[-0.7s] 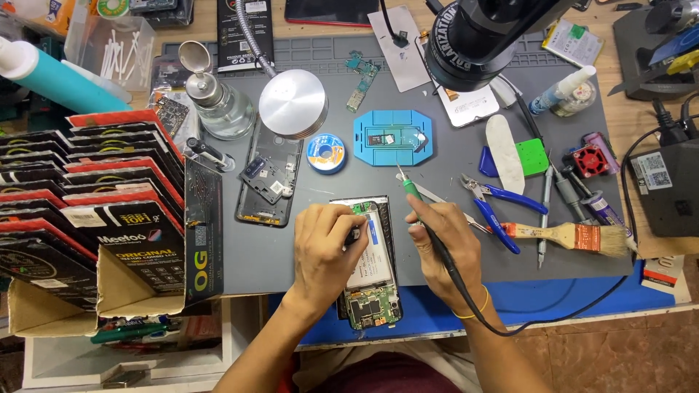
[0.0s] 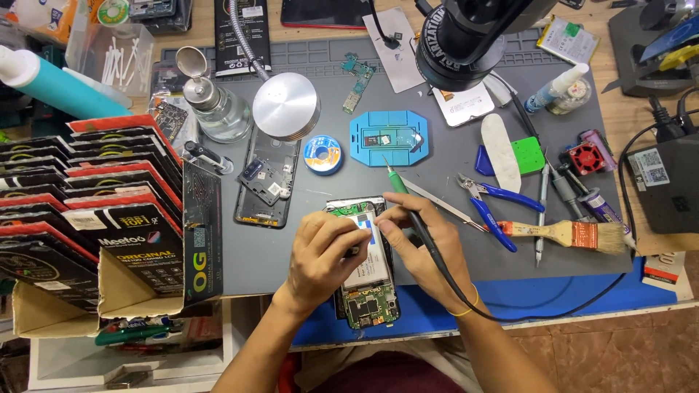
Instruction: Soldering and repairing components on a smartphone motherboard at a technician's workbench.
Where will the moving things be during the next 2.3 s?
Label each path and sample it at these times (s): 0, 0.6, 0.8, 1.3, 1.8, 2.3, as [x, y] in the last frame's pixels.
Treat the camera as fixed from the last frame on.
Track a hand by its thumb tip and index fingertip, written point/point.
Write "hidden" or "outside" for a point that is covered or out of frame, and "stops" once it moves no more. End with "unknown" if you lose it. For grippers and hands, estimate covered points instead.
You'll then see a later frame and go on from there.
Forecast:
green and black soldering iron: [416, 222] [410, 216] [411, 216] [437, 222] [435, 227] [436, 229]
left hand: [367, 233]/[367, 234] [365, 237]/[363, 236] [360, 232]/[359, 233] [357, 218]/[355, 220] stops
right hand: [382, 225]/[385, 196] [378, 221]/[375, 200] [378, 217]/[375, 194] [418, 211]/[414, 197] [415, 219]/[418, 210] [414, 219]/[414, 213]

